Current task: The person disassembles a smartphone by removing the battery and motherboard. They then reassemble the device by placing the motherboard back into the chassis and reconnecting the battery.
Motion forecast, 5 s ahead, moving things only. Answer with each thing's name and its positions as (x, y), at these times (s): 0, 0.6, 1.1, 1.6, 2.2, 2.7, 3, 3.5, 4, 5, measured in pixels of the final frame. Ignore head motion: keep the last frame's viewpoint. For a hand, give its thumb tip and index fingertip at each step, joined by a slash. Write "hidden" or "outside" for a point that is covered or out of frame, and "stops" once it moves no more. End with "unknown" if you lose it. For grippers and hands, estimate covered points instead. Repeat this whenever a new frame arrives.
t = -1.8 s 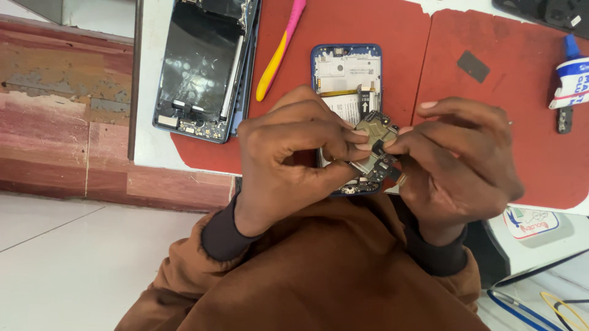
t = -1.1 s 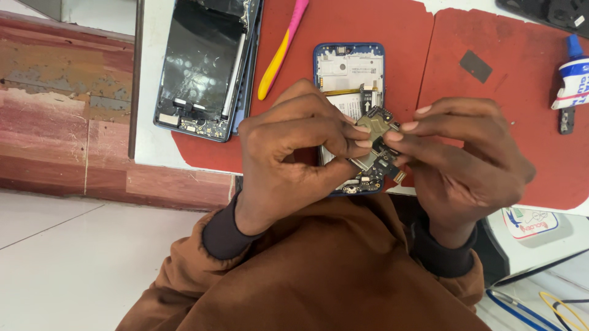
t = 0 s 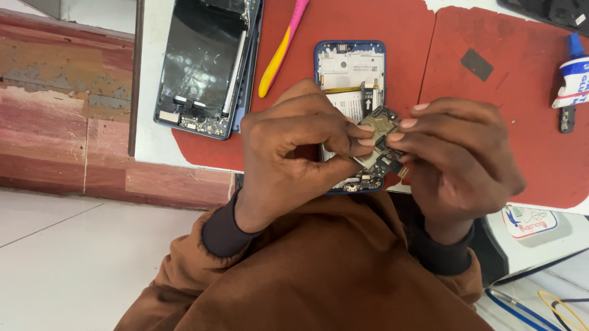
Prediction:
phone motherboard: (379, 143) (370, 147) (370, 139) (427, 99) (443, 89) (420, 41) (360, 73) (347, 82) (347, 78) (344, 75)
white phone battery: (350, 108) (350, 108) (350, 108) (350, 108) (350, 108) (363, 140) (370, 181) (369, 175) (364, 174) (361, 174)
left hand: (354, 147)/(346, 149) (359, 148)/(343, 145) (352, 143)/(329, 149) (384, 138)/(373, 84) (386, 143)/(346, 86) (394, 168)/(378, 117) (390, 186)/(409, 177) (385, 183)/(409, 168) stops
right hand: (397, 124)/(401, 133) (372, 134)/(390, 134) (379, 126)/(397, 131) (432, 118)/(478, 98) (455, 110)/(471, 88) (436, 42)/(428, 15) (380, 51)/(365, 37) (351, 102)/(345, 54) (364, 112)/(358, 67) (355, 102)/(366, 64)

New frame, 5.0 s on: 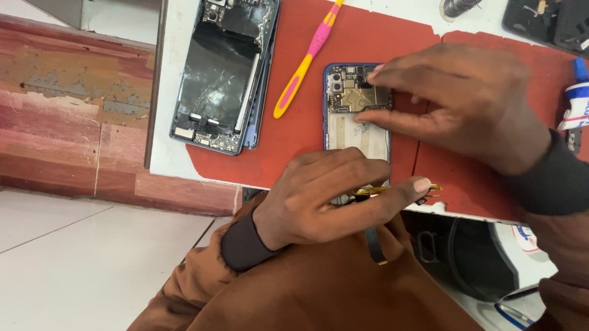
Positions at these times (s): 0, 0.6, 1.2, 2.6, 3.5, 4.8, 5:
phone motherboard: (359, 90) (359, 89) (358, 90) (362, 92) (374, 93) (377, 104) (366, 99)
blue smartphone chassis: (358, 135) (358, 135) (358, 135) (358, 135) (369, 138) (370, 153) (362, 147)
white phone battery: (375, 191) (376, 192) (374, 194) (381, 190) (367, 155) (367, 172) (361, 170)
left hand: (396, 199)/(423, 185) (385, 198)/(428, 185) (383, 198)/(424, 186) (415, 205)/(428, 179) (373, 225)/(383, 95) (394, 178)/(385, 88) (391, 168)/(374, 85)
right hand: (369, 116)/(382, 80) (368, 114)/(390, 90) (377, 119)/(378, 95) (399, 139)/(391, 76) (403, 78)/(403, 67) (404, 212)/(409, 123) (399, 209)/(393, 134)

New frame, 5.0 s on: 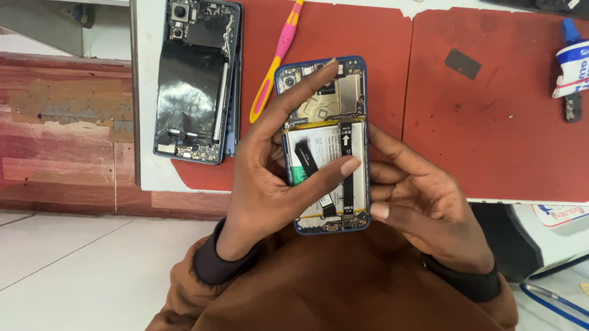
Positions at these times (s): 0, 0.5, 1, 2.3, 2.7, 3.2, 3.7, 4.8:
phone motherboard: (324, 96) (326, 117) (334, 134) (348, 148) (344, 141) (342, 134) (338, 139) (326, 134)
blue smartphone chassis: (327, 145) (328, 161) (335, 171) (343, 181) (341, 178) (337, 174) (334, 175) (324, 176)
white phone battery: (327, 170) (328, 187) (335, 196) (337, 196) (336, 196) (331, 192) (326, 189) (325, 200)
left hand: (354, 165)/(324, 81) (354, 156)/(324, 82) (353, 175)/(292, 70) (367, 188)/(315, 83) (362, 183)/(319, 85) (369, 170)/(341, 81) (368, 165)/(357, 104) (353, 152)/(353, 101)
right hand: (374, 205)/(365, 125) (371, 188)/(365, 146) (382, 171)/(371, 176) (388, 163)/(378, 157) (392, 159)/(378, 157) (384, 159)/(375, 151) (384, 161)/(371, 151) (374, 166)/(361, 143)

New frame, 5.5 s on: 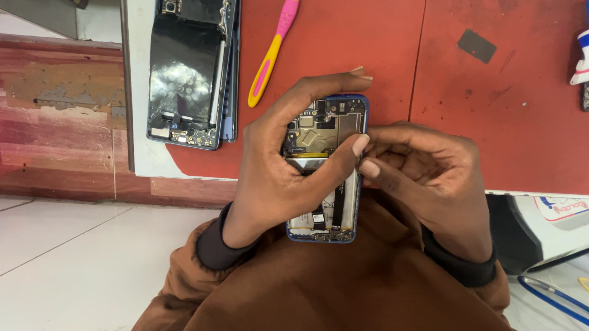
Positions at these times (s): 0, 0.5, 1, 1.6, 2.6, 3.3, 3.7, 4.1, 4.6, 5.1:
phone motherboard: (326, 127) (323, 124) (324, 118) (326, 124) (317, 122) (305, 122) (304, 119) (311, 123) (313, 132) (313, 131)
blue smartphone chassis: (324, 169) (323, 166) (329, 162) (326, 166) (321, 173) (309, 170) stops
white phone battery: (321, 195) (321, 194) (331, 184) (328, 196) (462, 135) (461, 130) stops
left hand: (360, 141)/(352, 95) (356, 124)/(355, 88) (323, 109)/(343, 77) (322, 118)/(347, 79) (351, 128)/(347, 96) (342, 132)/(329, 96) (331, 136)/(324, 93) (333, 137)/(330, 98) (330, 151)/(338, 100) (338, 151)/(341, 107)
right hand: (371, 164)/(364, 135) (367, 171)/(387, 104) (354, 148)/(346, 125) (364, 146)/(356, 142) (504, 102)/(519, 91) (352, 165)/(347, 133) (357, 152)/(348, 132) (359, 145)/(353, 130) (362, 152)/(354, 140) (358, 153)/(354, 137)

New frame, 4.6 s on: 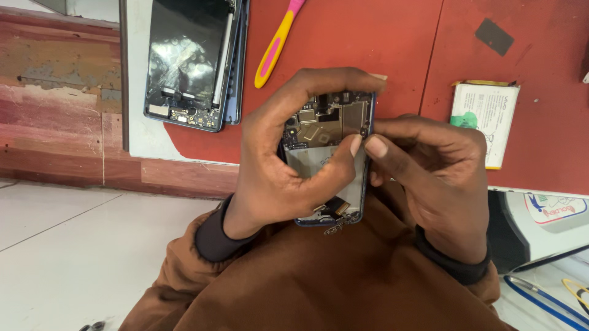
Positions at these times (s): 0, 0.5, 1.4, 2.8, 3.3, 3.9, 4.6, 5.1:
phone motherboard: (328, 120) (326, 119) (327, 118) (329, 141) (328, 138) (330, 126) (323, 125) (307, 110)
left hand: (346, 140)/(359, 86) (354, 140)/(360, 94) (350, 136)/(361, 81) (357, 149)/(368, 115) (356, 145)/(368, 107) (355, 142)/(369, 87) (343, 141)/(351, 97) (338, 119)/(340, 80)
right hand: (375, 143)/(367, 130) (371, 144)/(366, 128) (370, 148)/(366, 127) (371, 156)/(370, 139) (368, 153)/(365, 137) (374, 151)/(367, 141) (364, 158)/(364, 139) (366, 156)/(359, 138)

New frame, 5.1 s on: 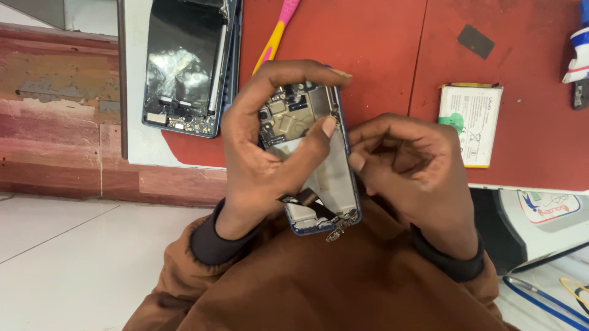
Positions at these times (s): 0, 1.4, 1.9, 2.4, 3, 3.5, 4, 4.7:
phone motherboard: (297, 114) (310, 120) (306, 126) (295, 113) (277, 41) outside outside outside
blue smartphone chassis: (309, 158) (315, 160) (312, 159) (309, 147) (302, 103) (361, 49) (373, 32) outside
left hand: (327, 122)/(328, 86) (335, 127)/(344, 95) (332, 130)/(332, 103) (328, 109)/(317, 86) (301, 37)/outside (381, 209)/(329, 88) (355, 146)/(315, 47) (348, 117)/(345, 93)
right hand: (357, 158)/(350, 141) (362, 155)/(349, 138) (356, 169)/(349, 139) (362, 180)/(351, 142) (375, 164)/(356, 149) (411, 145)/(390, 128) (412, 131)/(392, 110) (406, 104)/(396, 83)

